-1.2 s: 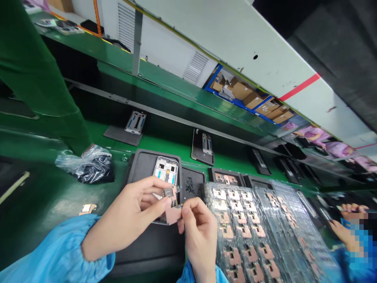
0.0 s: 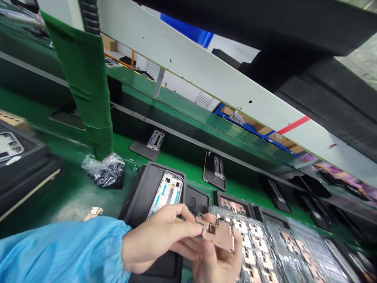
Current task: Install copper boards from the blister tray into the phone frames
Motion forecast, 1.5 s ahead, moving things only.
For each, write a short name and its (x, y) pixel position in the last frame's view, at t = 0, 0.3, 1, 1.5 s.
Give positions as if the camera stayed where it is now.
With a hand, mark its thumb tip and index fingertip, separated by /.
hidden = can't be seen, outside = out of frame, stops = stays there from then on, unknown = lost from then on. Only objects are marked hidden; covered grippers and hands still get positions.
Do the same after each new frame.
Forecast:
copper-shielded circuit board: (217, 233) (224, 202) (173, 179) (171, 179)
left hand: (201, 221)/(192, 227) (174, 194)/(178, 188) (169, 233)/(188, 225) (173, 241)/(191, 224)
right hand: (204, 239)/(220, 226) (230, 207)/(220, 191) (173, 183)/(167, 178) (175, 182)/(165, 177)

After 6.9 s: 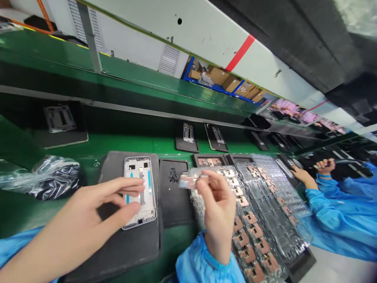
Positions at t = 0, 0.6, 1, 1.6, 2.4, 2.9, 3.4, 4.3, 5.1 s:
copper-shielded circuit board: (192, 180) (114, 172) (126, 168) (138, 193) (139, 191) (141, 187) (140, 188) (138, 186) (140, 180)
left hand: (138, 199)/(138, 183) (122, 164)/(120, 161) (122, 169)/(126, 163) (132, 204)/(132, 215) (129, 203)/(141, 210) (128, 198)/(146, 191) (128, 199)/(147, 189) (134, 194)/(145, 182) (131, 193)/(144, 198)
right hand: (199, 177)/(201, 170) (175, 184)/(174, 188) (175, 180)/(172, 187) (145, 200)/(138, 210) (144, 202)/(140, 214) (142, 198)/(138, 207) (139, 198)/(137, 213) (143, 192)/(141, 209) (141, 191)/(140, 202)

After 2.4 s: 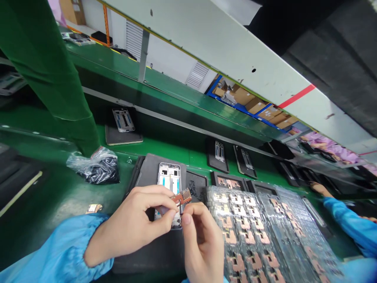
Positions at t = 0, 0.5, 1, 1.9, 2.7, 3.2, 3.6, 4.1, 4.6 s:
copper-shielded circuit board: (181, 200) (181, 196) (180, 197) (178, 194) (178, 189) (182, 191) (182, 191) (185, 195) (184, 201)
left hand: (174, 209)/(185, 219) (171, 204)/(185, 201) (172, 205)/(188, 200) (176, 201)/(183, 192) (172, 199)/(181, 207) (171, 203)/(185, 194) (172, 202)/(186, 193) (173, 205)/(188, 204) (173, 209)/(188, 207)
right hand: (187, 212)/(180, 222) (181, 207)/(174, 215) (179, 206)/(173, 220) (184, 201)/(177, 217) (179, 199)/(174, 209) (181, 202)/(177, 212) (183, 204)/(178, 211) (180, 204)/(177, 216) (180, 210)/(177, 221)

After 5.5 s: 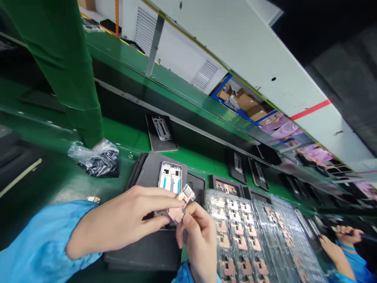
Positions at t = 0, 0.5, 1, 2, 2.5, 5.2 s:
copper-shielded circuit board: (181, 204) (194, 178) (185, 167) (170, 168) (172, 168) hidden
left hand: (169, 212)/(187, 208) (194, 181)/(200, 182) (175, 192)/(179, 183) (174, 224)/(193, 209) (161, 214)/(183, 192) (153, 149)/(156, 149)
right hand: (184, 208)/(182, 225) (195, 191)/(196, 189) (188, 172)/(185, 166) (173, 172)/(166, 169) (180, 180)/(166, 170) (237, 281)/(225, 254)

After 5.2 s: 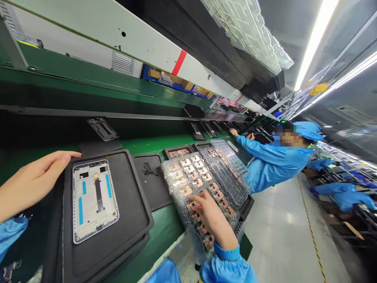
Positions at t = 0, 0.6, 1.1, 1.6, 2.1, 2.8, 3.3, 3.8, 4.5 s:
copper-shielded circuit board: (193, 206) (195, 205) (103, 204) (91, 195) (99, 209) (97, 210) (99, 207) (100, 209) (99, 210)
left hand: (68, 157)/(78, 156) (105, 231)/(117, 210) (101, 201)/(102, 201) (91, 182)/(101, 186) (100, 193)/(113, 181) (100, 192)/(112, 181) (99, 194)/(112, 179) (101, 190)/(112, 180) (98, 190)/(111, 181)
right hand: (200, 206)/(189, 197) (194, 207)/(189, 207) (158, 172)/(157, 178) (150, 169)/(149, 175) (113, 197)/(118, 206) (106, 201)/(116, 211) (108, 199)/(115, 209) (112, 199)/(115, 210) (117, 197)/(113, 211)

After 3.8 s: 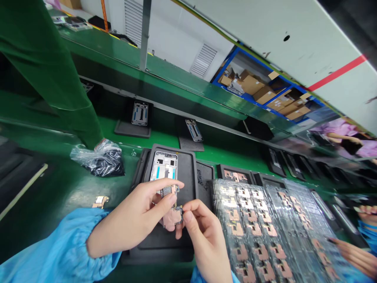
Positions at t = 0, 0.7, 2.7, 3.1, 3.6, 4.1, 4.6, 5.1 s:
copper-shielded circuit board: (171, 208) (172, 209) hidden (173, 241) (172, 212) (173, 213) (171, 212) (184, 211)
left hand: (180, 192)/(183, 182) (179, 192)/(183, 183) (187, 225)/(179, 241) (185, 221)/(186, 234) (179, 203)/(184, 196) (178, 201)/(187, 197) (182, 197)/(184, 199) (189, 190)/(180, 194)
right hand: (185, 206)/(180, 215) (191, 208)/(179, 216) (192, 227)/(186, 235) (201, 228)/(189, 240) (178, 222)/(176, 237) (175, 222)/(173, 240) (181, 222)/(172, 236) (193, 229)/(198, 206)

